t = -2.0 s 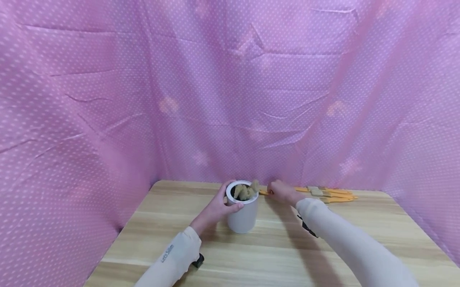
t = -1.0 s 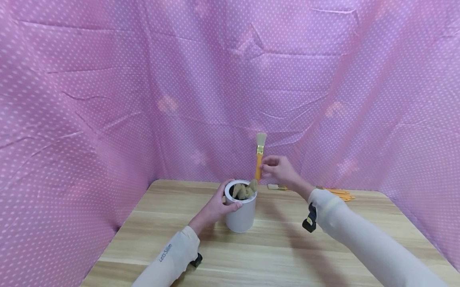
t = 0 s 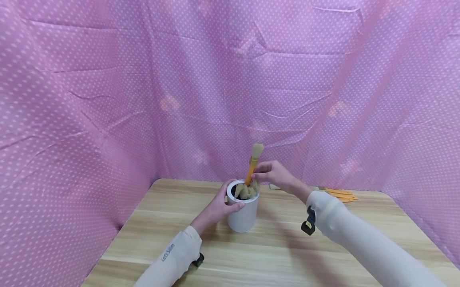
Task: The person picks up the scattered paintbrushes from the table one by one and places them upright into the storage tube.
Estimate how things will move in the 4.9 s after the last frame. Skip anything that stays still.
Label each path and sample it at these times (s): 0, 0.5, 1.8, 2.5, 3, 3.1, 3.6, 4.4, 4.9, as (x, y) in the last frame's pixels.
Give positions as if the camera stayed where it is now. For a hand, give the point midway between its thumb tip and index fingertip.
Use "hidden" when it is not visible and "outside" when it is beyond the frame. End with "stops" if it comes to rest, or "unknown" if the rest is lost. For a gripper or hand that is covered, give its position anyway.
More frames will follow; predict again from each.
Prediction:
orange-handled paintbrush: (253, 166) (247, 182) hidden hidden hidden hidden hidden hidden hidden
orange-handled paintbrush: (289, 188) (289, 188) (288, 188) (283, 194) (282, 195) (281, 195) (272, 178) (257, 152) (252, 160)
right hand: (248, 175) (252, 173) (287, 186) (282, 195) (281, 198) (281, 197) (272, 181) (256, 162) (251, 170)

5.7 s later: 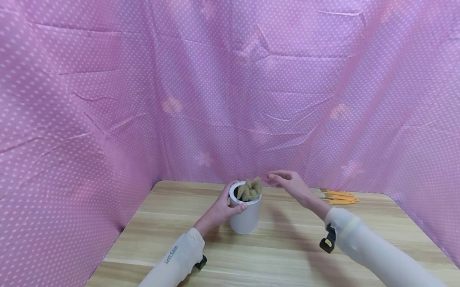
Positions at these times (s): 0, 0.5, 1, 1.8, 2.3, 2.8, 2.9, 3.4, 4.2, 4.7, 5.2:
orange-handled paintbrush: (336, 202) (336, 202) (336, 202) (337, 207) (338, 209) (334, 204) (329, 201) (306, 186) (270, 156) (255, 156) (252, 164)
right hand: (265, 176) (296, 186) (320, 192) (336, 207) (343, 212) (335, 210) (331, 208) (305, 192) (263, 165) (251, 170) (248, 175)

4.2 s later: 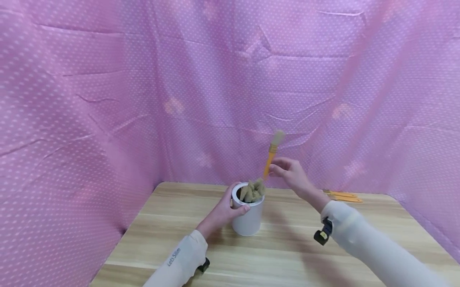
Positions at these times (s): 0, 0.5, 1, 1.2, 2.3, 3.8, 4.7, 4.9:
orange-handled paintbrush: (272, 155) (257, 156) (255, 163) (251, 176) hidden hidden hidden hidden
orange-handled paintbrush: (339, 198) (339, 198) (339, 198) (339, 198) (339, 198) (337, 206) (330, 206) (327, 203)
right hand: (266, 165) (253, 170) (250, 175) (249, 177) (301, 179) (334, 208) (327, 208) (325, 205)

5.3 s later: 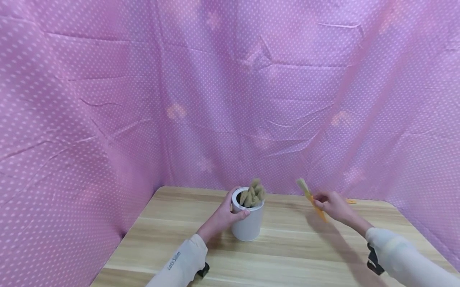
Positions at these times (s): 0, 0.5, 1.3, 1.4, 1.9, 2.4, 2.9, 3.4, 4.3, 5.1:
orange-handled paintbrush: (312, 199) (291, 176) (249, 164) (247, 167) (245, 175) (251, 194) hidden hidden hidden hidden
right hand: (309, 201) (288, 179) (246, 168) (245, 170) (243, 178) (252, 177) (278, 186) (308, 197) (326, 201) (328, 209)

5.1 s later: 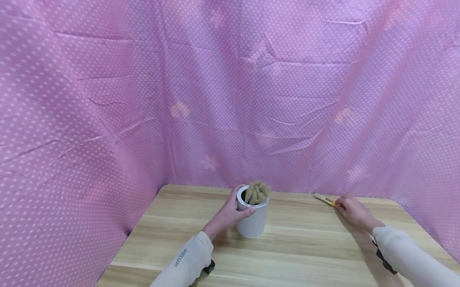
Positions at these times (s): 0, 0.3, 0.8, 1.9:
orange-handled paintbrush: (333, 204) (332, 204) (315, 191) (258, 164)
right hand: (332, 207) (329, 206) (313, 192) (256, 167)

